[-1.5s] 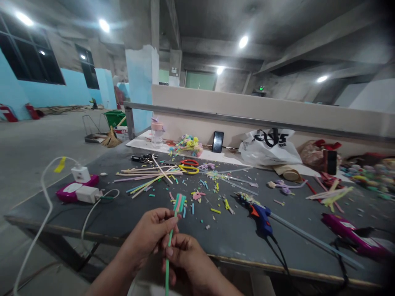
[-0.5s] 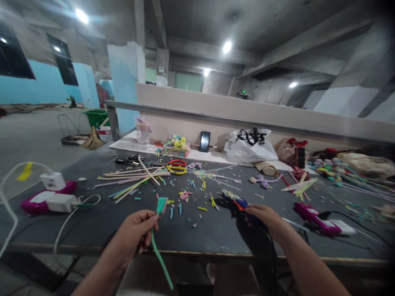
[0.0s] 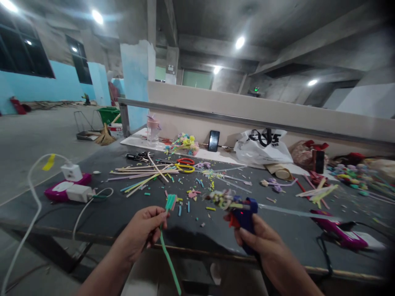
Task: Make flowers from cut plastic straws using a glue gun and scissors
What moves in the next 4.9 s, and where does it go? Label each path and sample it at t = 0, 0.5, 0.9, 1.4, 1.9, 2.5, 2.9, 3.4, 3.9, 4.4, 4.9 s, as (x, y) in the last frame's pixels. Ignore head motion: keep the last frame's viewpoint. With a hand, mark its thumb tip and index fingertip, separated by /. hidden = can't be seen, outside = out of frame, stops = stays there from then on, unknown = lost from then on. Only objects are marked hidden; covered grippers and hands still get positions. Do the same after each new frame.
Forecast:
green and pink straw flower: (169, 206) (171, 210) (172, 209) (174, 210) (190, 226) (189, 229) (184, 226) (181, 223) (177, 219) (173, 212) (182, 213)
blue glue gun: (242, 212) (216, 219) (237, 208) (258, 209) (259, 215) stops
left hand: (170, 212)/(167, 222) (171, 215)/(168, 225) (171, 216)/(168, 227) (173, 220)/(170, 227) (189, 231)/(181, 240) (191, 238)/(183, 224) (191, 234)/(180, 223) (185, 231)/(177, 224) (175, 225)/(171, 219) (171, 218)/(165, 201) (174, 222)/(165, 201)
right hand: (239, 226)/(232, 212) (213, 236)/(207, 220) (233, 220)/(231, 213) (257, 212)/(262, 220) (201, 236)/(195, 211) (192, 234)/(190, 226) (188, 231)/(184, 223) (184, 230)/(181, 220) (192, 220)/(186, 208) (195, 221)/(192, 215) (179, 231)/(180, 234)

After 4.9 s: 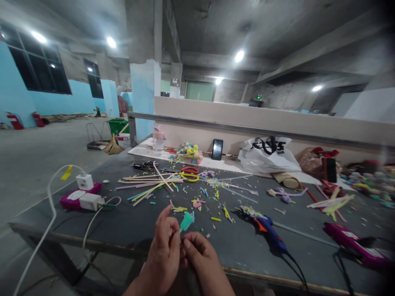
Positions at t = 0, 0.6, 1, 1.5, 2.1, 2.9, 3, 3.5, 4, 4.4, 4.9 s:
green and pink straw flower: (186, 223) (188, 230) (184, 219) (186, 224) (176, 240) (181, 236) (180, 238) (185, 232) (187, 236) (192, 247) (190, 252)
left hand: (178, 232)/(169, 210) (183, 241)/(173, 218) (185, 230)/(160, 204) (173, 229)/(167, 206) (175, 247)/(178, 234) (166, 266)/(172, 222) (158, 244)/(160, 211) (188, 238)/(195, 236) (183, 248)/(179, 270) (185, 257)/(185, 239) (183, 263)/(183, 257)
right hand: (183, 240)/(184, 245) (189, 244)/(189, 243) (180, 259)/(178, 237) (191, 248)/(189, 256) (202, 259)/(193, 260) (202, 259)/(194, 263) (203, 257)/(196, 263) (188, 260)/(187, 272) (198, 249)/(196, 233) (196, 255)/(194, 240) (193, 259)/(195, 245)

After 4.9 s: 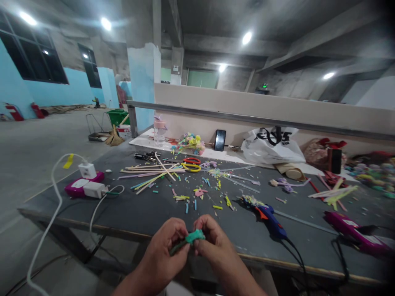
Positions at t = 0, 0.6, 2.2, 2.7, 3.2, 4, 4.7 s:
green and pink straw flower: (193, 237) (190, 241) hidden (193, 222) (191, 223) (187, 229) (187, 232)
right hand: (196, 243)/(199, 231) (197, 241)/(196, 234) (181, 198)/(180, 203) (189, 224)/(188, 216) (193, 225)/(189, 223) (190, 233)/(182, 230) (192, 233)/(190, 232)

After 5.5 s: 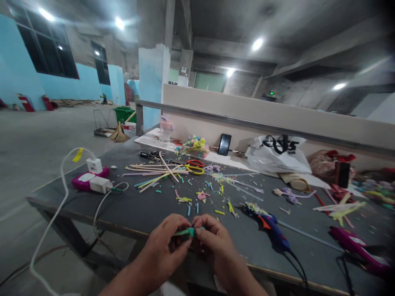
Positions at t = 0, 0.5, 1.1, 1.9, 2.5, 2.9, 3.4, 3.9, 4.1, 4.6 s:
green and pink straw flower: (189, 233) (190, 235) (193, 223) (197, 233) (201, 231) (200, 234) (202, 233) (200, 238) (200, 238) (200, 231)
left hand: (185, 241)/(191, 231) (186, 239)/(189, 240) (190, 224)/(186, 226) (197, 242)/(194, 236) (195, 237)/(197, 240) (195, 236)/(197, 241) (195, 241)/(200, 234) (195, 242)/(199, 241) (196, 242)/(198, 243) (199, 232)/(193, 233)
right hand: (195, 229)/(198, 230) (193, 233)/(198, 234) (206, 224)/(203, 210) (200, 234)/(198, 231) (202, 235)/(200, 230) (202, 236)/(202, 231) (206, 228)/(207, 227) (202, 233)/(205, 235) (202, 233)/(203, 236) (203, 236)/(202, 222)

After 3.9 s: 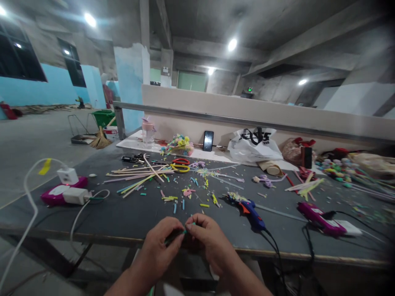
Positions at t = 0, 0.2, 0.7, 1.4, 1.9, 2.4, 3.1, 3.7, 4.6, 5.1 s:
left hand: (180, 236)/(184, 235) (181, 236)/(183, 236) (182, 225)/(177, 228) (179, 238)/(183, 233) (179, 234)/(181, 239) (185, 227)/(181, 228) (182, 231)/(181, 236) (188, 228)/(184, 227) (185, 227)/(184, 234) (186, 230)/(189, 221)
right hand: (185, 226)/(188, 227) (185, 226)/(187, 229) (186, 229)/(185, 216) (188, 224)/(189, 224) (187, 223)/(186, 222) (185, 228)/(186, 222) (183, 226)/(187, 223) (189, 233)/(188, 225) (189, 221)/(186, 224) (190, 225)/(191, 223)

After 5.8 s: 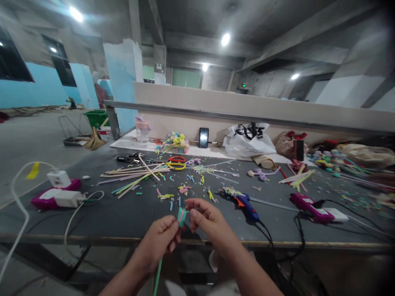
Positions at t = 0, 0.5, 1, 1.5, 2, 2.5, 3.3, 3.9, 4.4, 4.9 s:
green and pink straw flower: (181, 218) (186, 220) (196, 197) (204, 177) (199, 164) (196, 167) (197, 168) (199, 171) (199, 169) (188, 162)
left hand: (182, 221)/(181, 237) (187, 224)/(185, 241) (200, 201)/(194, 217) (204, 179)/(201, 188) (199, 163)/(198, 173) (195, 171)/(193, 177) (198, 170)/(195, 178) (199, 173)/(197, 181) (199, 173)/(196, 181) (188, 160)/(189, 169)
right hand: (187, 214)/(184, 206) (186, 226)/(186, 222) (196, 203)/(197, 202) (206, 181)/(204, 178) (198, 165)/(197, 163) (195, 167)/(194, 168) (201, 165)/(196, 164) (199, 168)/(198, 171) (199, 167)/(199, 171) (187, 159)/(188, 163)

